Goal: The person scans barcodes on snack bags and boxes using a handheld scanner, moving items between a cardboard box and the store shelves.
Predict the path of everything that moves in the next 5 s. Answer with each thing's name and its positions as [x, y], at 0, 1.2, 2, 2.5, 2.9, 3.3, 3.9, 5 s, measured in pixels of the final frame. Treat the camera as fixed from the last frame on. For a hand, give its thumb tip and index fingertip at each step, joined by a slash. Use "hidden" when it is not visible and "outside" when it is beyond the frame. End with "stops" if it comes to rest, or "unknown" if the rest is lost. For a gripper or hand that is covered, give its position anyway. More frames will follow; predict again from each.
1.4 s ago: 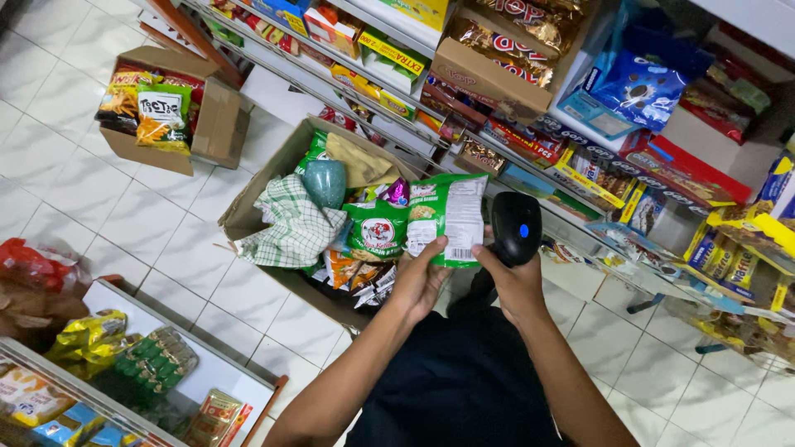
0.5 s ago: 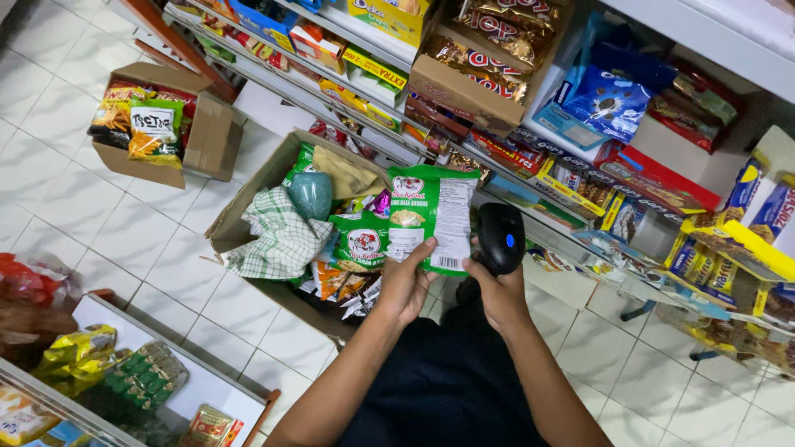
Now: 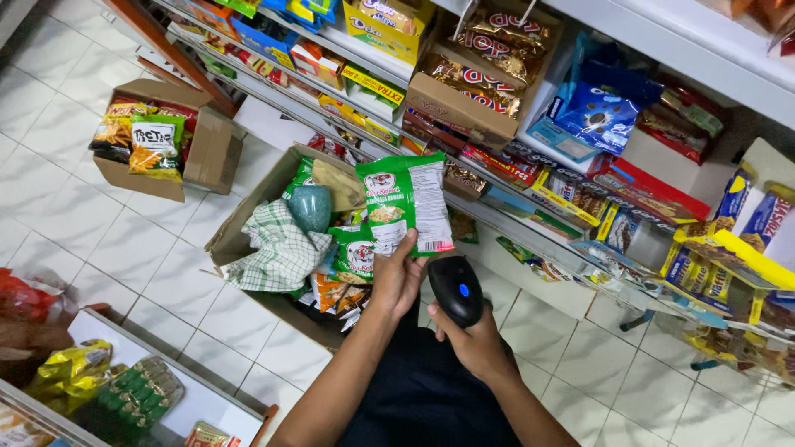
black barcode scanner: [456, 289] [439, 243] [453, 236] [496, 232] [471, 240] [481, 240] [500, 247] [549, 259]
green peanut snack bag: [405, 205] [391, 261] [417, 216] [434, 257] [426, 255] [423, 259] [443, 263] [448, 231]
green and white checkered cloth: [276, 250] [263, 246] [388, 251] [345, 270] [393, 276] [387, 274] [385, 262] [382, 261]
left hand: [412, 233]/[407, 215] [308, 254]/[289, 237] [410, 276]/[381, 248] [364, 232]/[387, 220] [403, 268]/[403, 248] [396, 259]/[399, 254] [395, 256]/[388, 241] [451, 252]/[443, 230]
right hand: [429, 309]/[434, 307] [408, 269]/[416, 254] [423, 261]/[431, 239] [461, 268]/[459, 235] [439, 264]/[451, 257] [447, 265]/[458, 256] [465, 270]/[472, 253] [502, 258]/[517, 254]

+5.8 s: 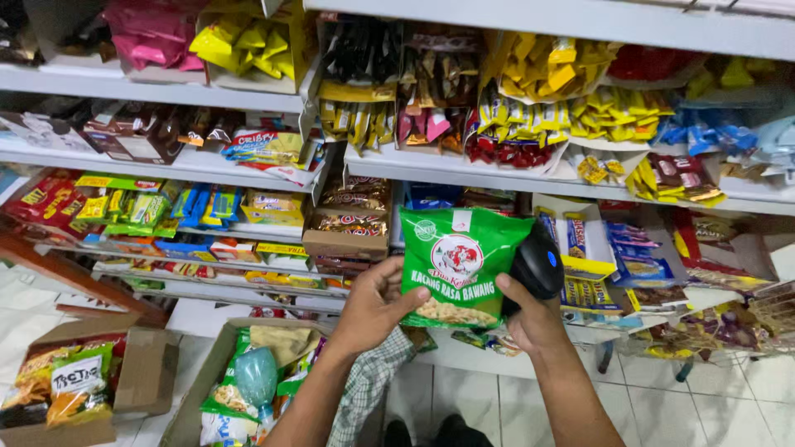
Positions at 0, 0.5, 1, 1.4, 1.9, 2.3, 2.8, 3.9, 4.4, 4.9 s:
black barcode scanner: [538, 264] [559, 238] [539, 170] [549, 169] [557, 151] [594, 179] [721, 207] outside outside outside
green peanut snack bag: [460, 267] [474, 219] [430, 130] [428, 86] [430, 151] [461, 182] [636, 162] hidden outside outside
left hand: [427, 291]/[429, 264] [437, 249]/[431, 223] [379, 188]/[364, 152] [366, 150]/[352, 127] [392, 191]/[373, 142] [429, 192]/[416, 166] [546, 170]/[516, 138] outside outside outside
right hand: [500, 284]/[513, 245] [509, 270]/[531, 236] [485, 216]/[506, 189] [500, 219]/[520, 151] [503, 188]/[510, 164] [527, 203]/[542, 174] [627, 233]/[663, 205] outside outside outside

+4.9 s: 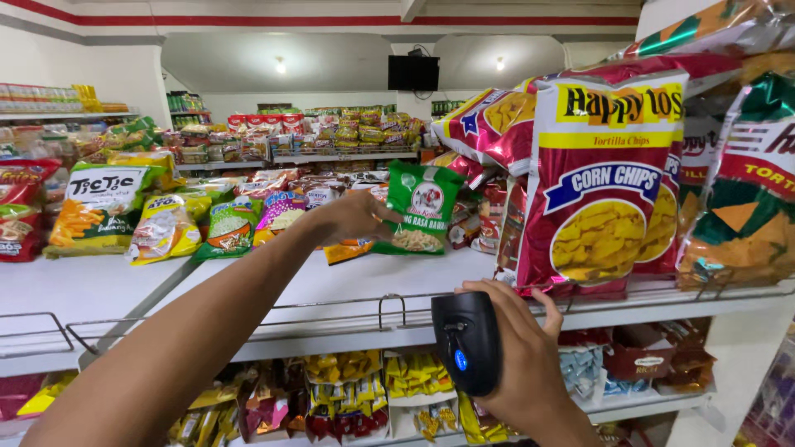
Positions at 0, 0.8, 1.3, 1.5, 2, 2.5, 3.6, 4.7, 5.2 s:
black barcode scanner: [467, 341] [455, 338] [411, 317] [417, 316] [377, 406] outside outside outside outside
left hand: [389, 243]/[401, 222] [391, 252]/[387, 238] [417, 262]/[426, 244] [425, 258]/[428, 255] [305, 396]/[318, 367] outside outside outside outside
right hand: [457, 361]/[464, 295] [440, 350]/[459, 285] [413, 347]/[423, 251] [416, 336]/[424, 261] [353, 408]/[363, 363] outside outside outside outside

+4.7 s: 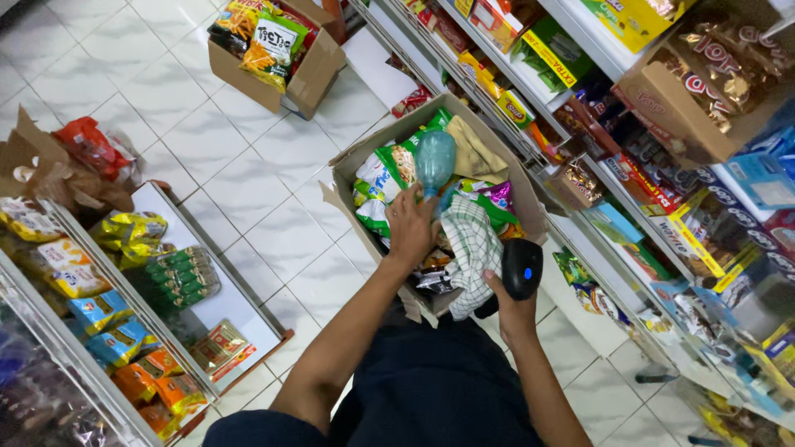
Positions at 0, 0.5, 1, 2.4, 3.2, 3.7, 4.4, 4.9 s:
black barcode scanner: [520, 269] [522, 253] [568, 289] [563, 236] [554, 271] [516, 272] [485, 263] [507, 254]
green peanut snack bag: [487, 211] [487, 211] [479, 224] [511, 238] [508, 256] [489, 264] [452, 241] [451, 237]
green and white checkered cloth: [472, 252] [473, 241] [518, 264] [541, 204] [532, 249] [481, 328] [465, 295] [485, 296]
teal spray bottle: [434, 163] [380, 190] [365, 181] stops
left hand: [437, 223]/[437, 200] [372, 183]/[368, 174] [474, 237]/[446, 192] [451, 211]/[472, 205] [454, 192]/[470, 199] [466, 184]/[457, 186] [461, 252]/[445, 223] [395, 229]/[418, 218]
right hand: [486, 276]/[506, 252] [492, 259]/[503, 236] [538, 285]/[551, 267] [524, 238]/[549, 228] [518, 286]/[537, 282] [490, 291]/[484, 266] [457, 284]/[469, 256] [480, 267]/[493, 262]

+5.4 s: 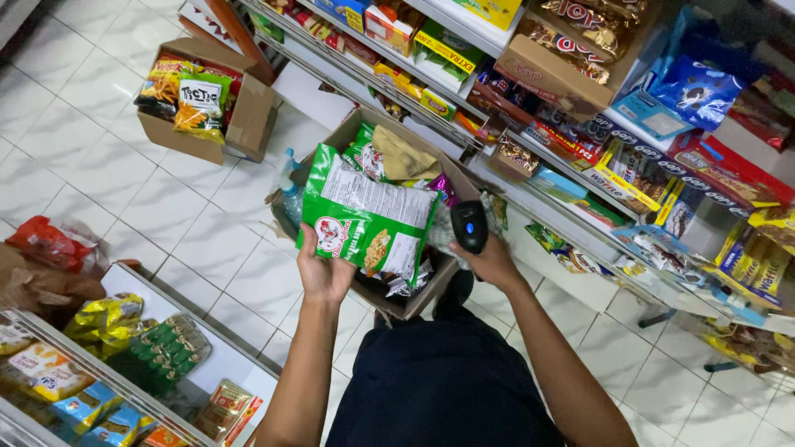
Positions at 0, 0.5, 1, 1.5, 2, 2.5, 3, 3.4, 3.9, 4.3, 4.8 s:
black barcode scanner: [468, 226] [497, 218] [493, 226] [479, 229] [464, 229] [460, 225] [426, 252] [404, 272] [427, 275] [462, 278] [515, 237]
green peanut snack bag: [369, 217] [397, 229] [431, 234] [403, 220] [422, 235] [379, 210] [352, 209] [351, 206] [371, 203] [402, 200] [441, 210]
green and white checkered cloth: [487, 217] hidden hidden hidden [475, 229] stops
left hand: [303, 224]/[336, 203] [328, 217]/[370, 206] [415, 253]/[421, 245] [400, 248]/[365, 215] [402, 240]/[427, 247] [391, 236]/[388, 228] [374, 240]/[375, 235] [371, 241]/[370, 232] [390, 240]/[390, 232] [419, 238]/[417, 227] [459, 253]/[460, 248]
right hand: [450, 247]/[463, 241] [465, 238]/[476, 220] [455, 242]/[468, 228] [448, 245]/[458, 235] [438, 253]/[447, 233] [428, 241]/[436, 233] [403, 271]/[405, 268] [383, 297]/[389, 292] [409, 299]/[413, 296] [441, 303]/[445, 298] [479, 254]/[483, 244]

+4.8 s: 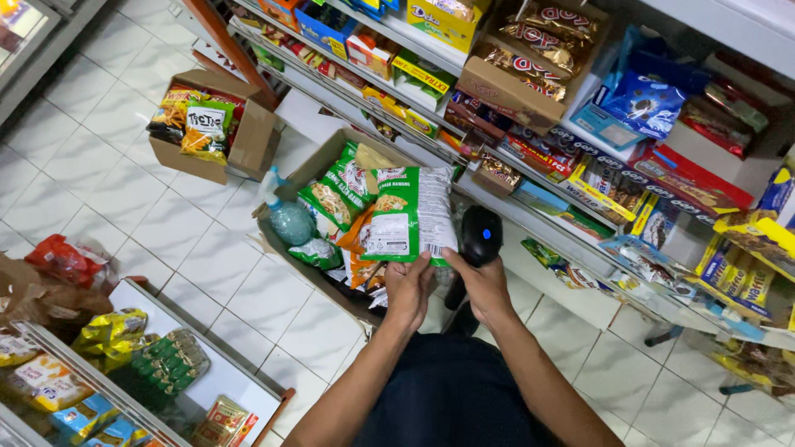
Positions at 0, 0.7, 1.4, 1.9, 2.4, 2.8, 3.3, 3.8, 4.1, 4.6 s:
black barcode scanner: [479, 237] [454, 232] [448, 244] [440, 246] [435, 247] [445, 261] [435, 285] [441, 263] [452, 224] [627, 206]
green peanut snack bag: [409, 215] [392, 229] [385, 247] [382, 246] [384, 249] [388, 252] [389, 252] [381, 249] [401, 232] [529, 207]
left hand: [427, 254]/[429, 250] [404, 254]/[400, 246] [403, 270]/[389, 261] [415, 273]/[417, 274] [408, 276]/[417, 280] [416, 282]/[419, 284] [420, 285]/[422, 291] [382, 264]/[382, 260] [390, 272]/[383, 239] [473, 235]/[467, 168]
right hand: [446, 255]/[451, 245] [431, 259]/[434, 240] [425, 261]/[432, 254] [420, 267]/[424, 261] [418, 270]/[424, 259] [430, 274]/[430, 276] [426, 290]/[425, 306] [426, 276]/[427, 275] [423, 235]/[432, 226] [561, 227]/[579, 179]

